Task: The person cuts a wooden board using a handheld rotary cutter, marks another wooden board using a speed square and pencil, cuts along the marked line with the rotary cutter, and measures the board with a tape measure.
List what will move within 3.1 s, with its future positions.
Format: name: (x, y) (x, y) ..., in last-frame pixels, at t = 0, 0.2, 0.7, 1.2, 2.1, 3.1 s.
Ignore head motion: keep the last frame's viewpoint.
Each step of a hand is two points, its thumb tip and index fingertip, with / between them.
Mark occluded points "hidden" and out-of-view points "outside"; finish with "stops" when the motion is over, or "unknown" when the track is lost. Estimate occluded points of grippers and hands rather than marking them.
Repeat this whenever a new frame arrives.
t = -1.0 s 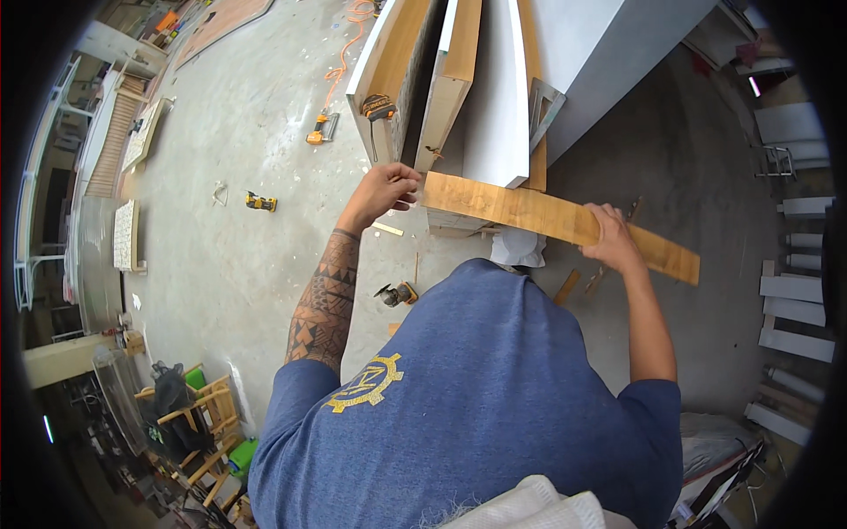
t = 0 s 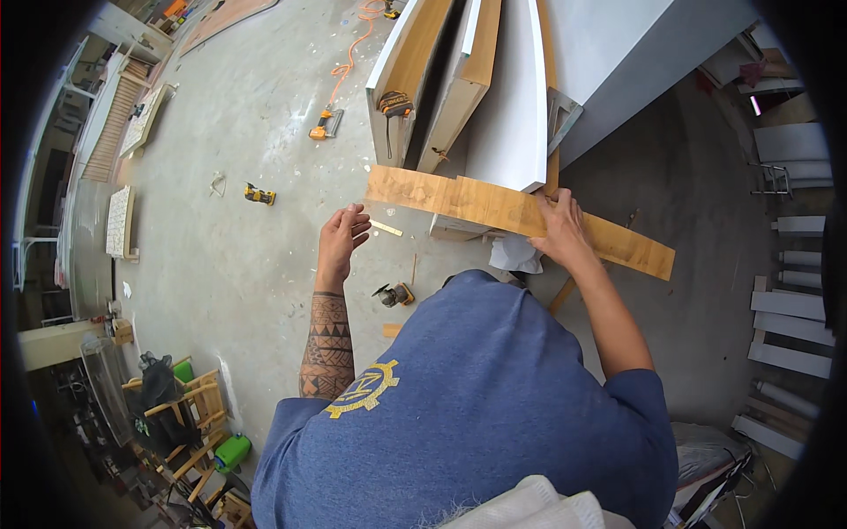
long wooden board: (523, 213) (507, 214) (510, 213) (578, 227) (519, 119) (485, 105)
orange and black tape measure: (394, 103) (394, 103) (394, 103) (388, 106) (363, 173) (417, 154)
left hand: (352, 207)/(364, 210) (345, 210)/(355, 210) (353, 139)/(354, 144) (387, 99)/(393, 113) (358, 171)/(374, 184) (406, 207)/(387, 175)
right hand: (535, 241)/(542, 190) (534, 237)/(534, 192) (552, 248)/(559, 198) (600, 264)/(616, 215) (506, 146)/(512, 90) (418, 162)/(408, 148)

